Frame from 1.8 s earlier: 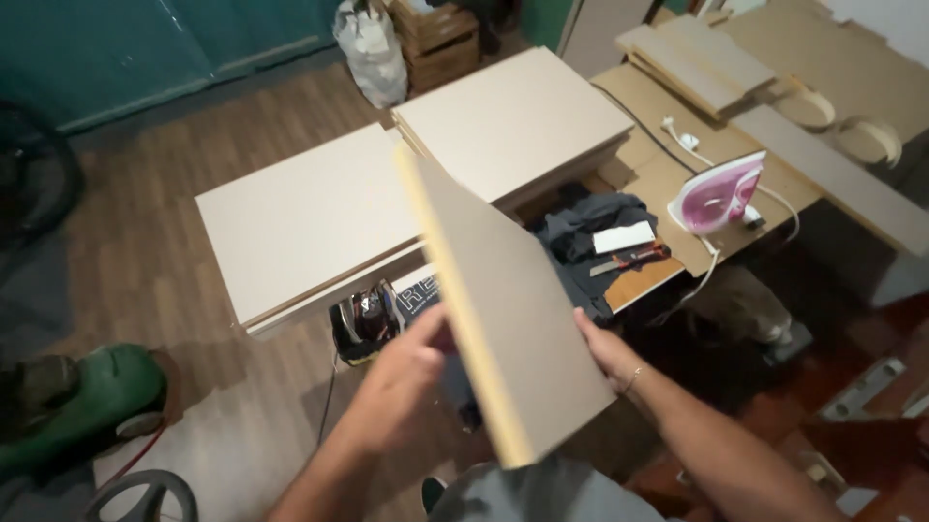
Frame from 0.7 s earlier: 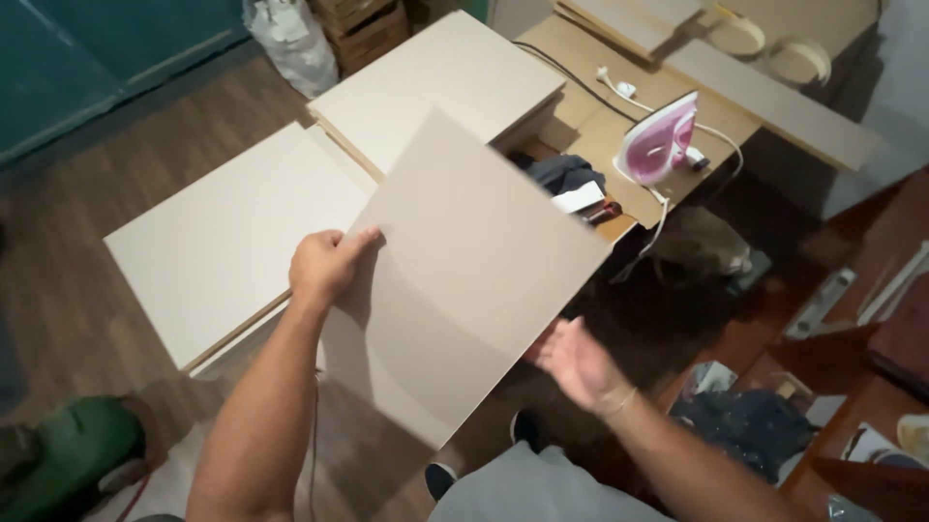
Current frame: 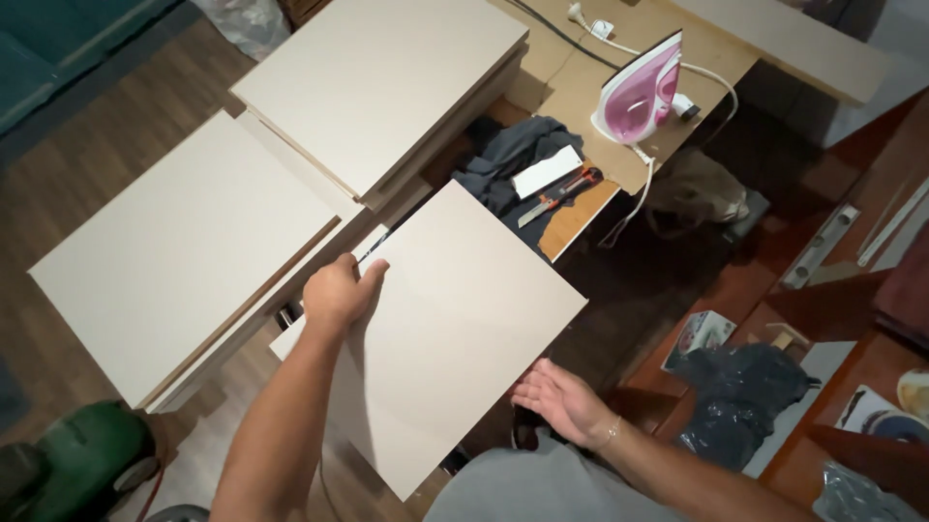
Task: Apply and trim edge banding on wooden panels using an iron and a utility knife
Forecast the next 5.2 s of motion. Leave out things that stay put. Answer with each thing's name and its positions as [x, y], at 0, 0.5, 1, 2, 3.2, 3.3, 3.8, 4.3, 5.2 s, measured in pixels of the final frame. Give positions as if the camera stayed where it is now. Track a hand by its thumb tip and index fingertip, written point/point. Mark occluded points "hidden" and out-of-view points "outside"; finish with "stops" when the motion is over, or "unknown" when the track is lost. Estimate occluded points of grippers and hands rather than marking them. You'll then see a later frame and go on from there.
light beige edge-banded panel: [436, 331] [441, 320] [429, 314] stops
orange and black utility knife: [563, 194] [563, 194] [563, 194] [620, 309] [562, 338] [562, 343] [567, 331] [571, 323] [606, 293]
left hand: [381, 262]/[355, 283] [385, 265]/[356, 271] [454, 276]/[408, 247] [482, 246]/[444, 213] [475, 245]/[444, 207] stops
right hand: [545, 360]/[529, 370] [540, 350]/[535, 361] [570, 227]/[574, 216] [617, 284]/[607, 289] [552, 323]/[537, 326] [550, 328]/[535, 327] [559, 321]/[544, 327] [563, 313]/[550, 324] [585, 301]/[573, 279]

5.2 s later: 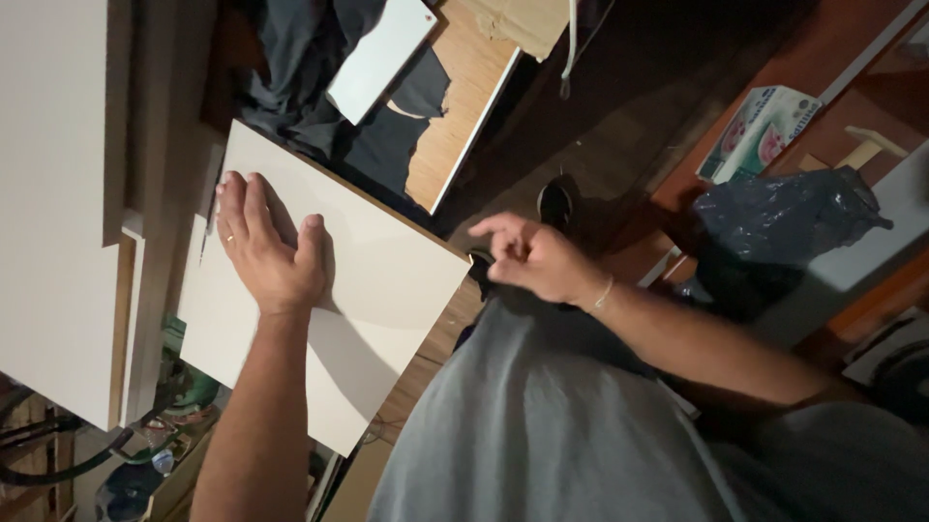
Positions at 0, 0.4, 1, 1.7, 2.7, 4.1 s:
orange and black utility knife: [517, 254] [523, 227] [503, 277] [496, 279] [499, 277] hidden
right hand: [489, 269]/[476, 230] [494, 219]/[502, 217] [485, 253]/[486, 269] [479, 249]/[477, 267] [484, 256]/[484, 275] [497, 251]/[484, 258]

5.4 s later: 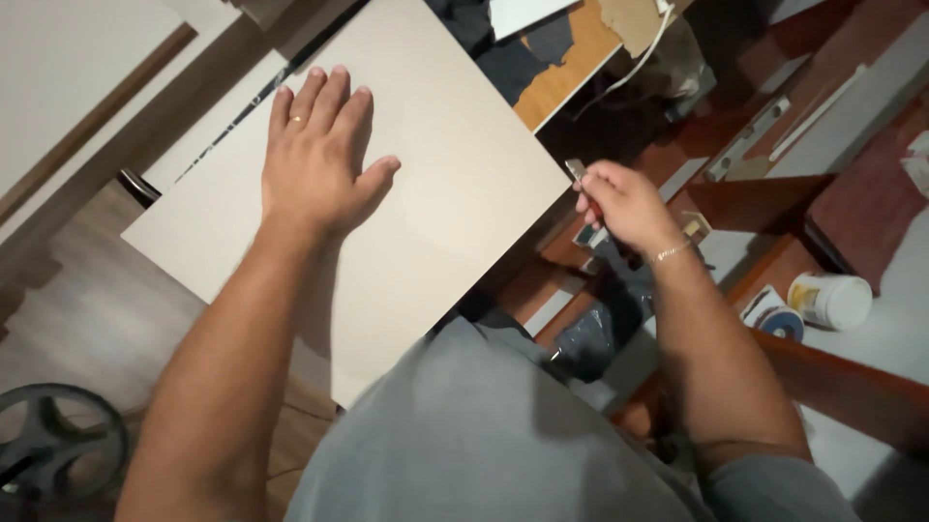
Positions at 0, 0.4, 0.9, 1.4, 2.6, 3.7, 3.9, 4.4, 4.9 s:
orange and black utility knife: [597, 212] [594, 209] [600, 204] [601, 207] [599, 207] [596, 236] [590, 243] [584, 249] [561, 268]
right hand: [587, 179]/[580, 195] [585, 177]/[580, 195] [581, 179]/[584, 202] [583, 181]/[586, 204] [583, 179]/[581, 200] [575, 191]/[572, 208] [575, 192]/[563, 203] [573, 194]/[560, 203] [552, 215]/[541, 224]

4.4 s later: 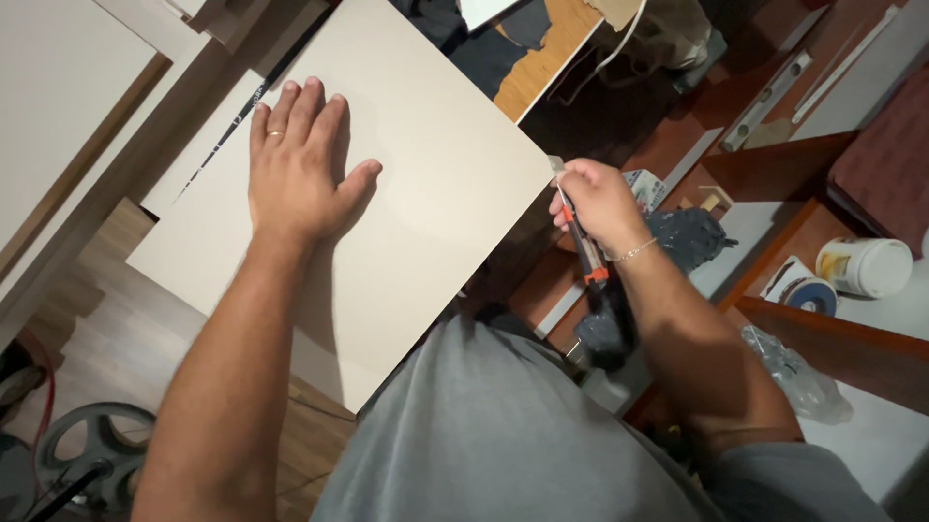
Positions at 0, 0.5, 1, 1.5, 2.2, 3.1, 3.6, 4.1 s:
orange and black utility knife: [579, 235] [559, 256] [592, 235] [590, 213] [593, 187] [591, 170] [584, 179] [585, 175]
right hand: [563, 179]/[551, 190] [544, 203]/[534, 213] [570, 178]/[561, 181] [561, 170]/[555, 184] [571, 164]/[583, 185] [570, 172]/[567, 156] [576, 174]/[568, 179] [561, 174]/[557, 171]

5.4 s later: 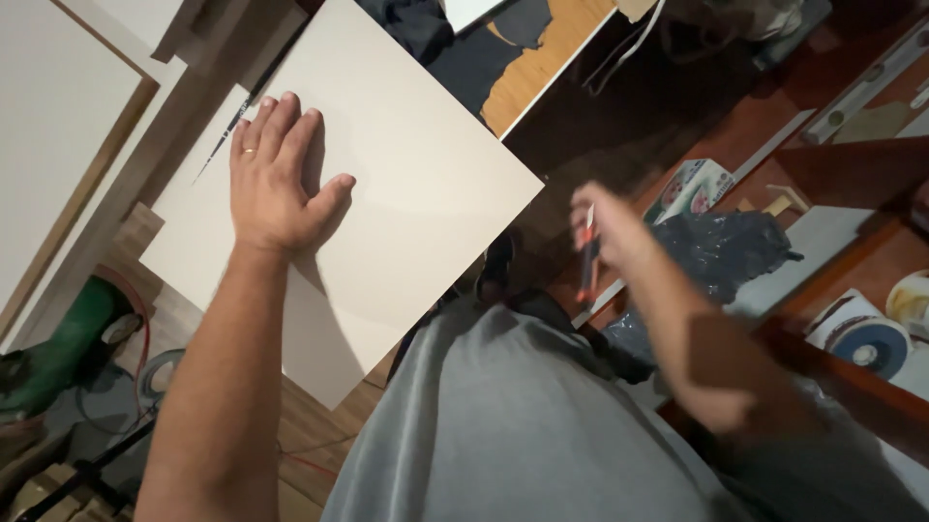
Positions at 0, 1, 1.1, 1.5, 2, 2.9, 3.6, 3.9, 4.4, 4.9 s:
orange and black utility knife: [588, 254] [583, 247] [584, 248] [583, 249] [578, 257] [566, 270] [552, 282] [553, 270] [536, 285] [509, 311]
right hand: [573, 197]/[575, 206] [559, 193]/[547, 203] [556, 190]/[544, 203] [549, 190]/[542, 209] [554, 190]/[541, 205] [542, 201]/[529, 219] [531, 213]/[520, 223] [535, 202]/[525, 212] [517, 220]/[507, 233] [492, 247]/[483, 260]

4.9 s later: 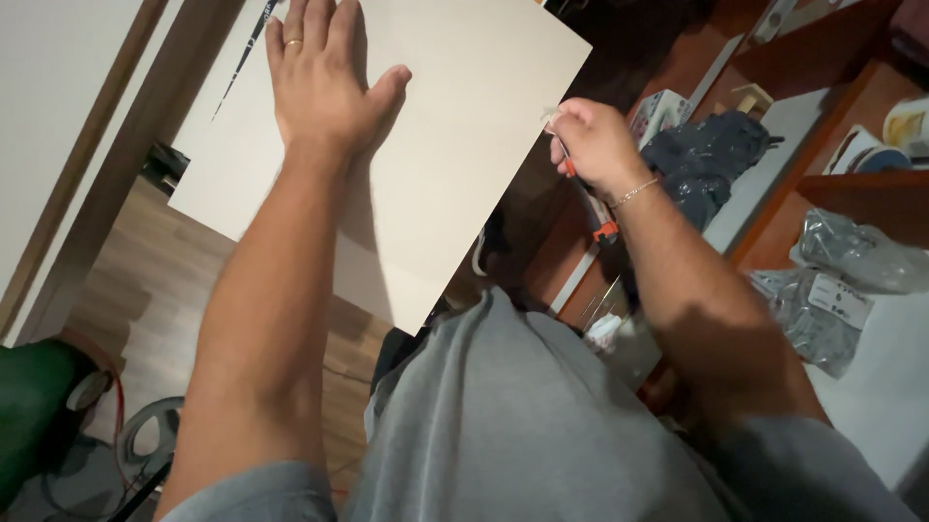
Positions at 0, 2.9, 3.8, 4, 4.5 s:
orange and black utility knife: [584, 186] [523, 344] [627, 110] [623, 98] [624, 95]
right hand: [556, 122]/[548, 139] [486, 327]/[486, 340] [610, 58]/[595, 73] [603, 52]/[592, 69] [598, 54]/[594, 80]

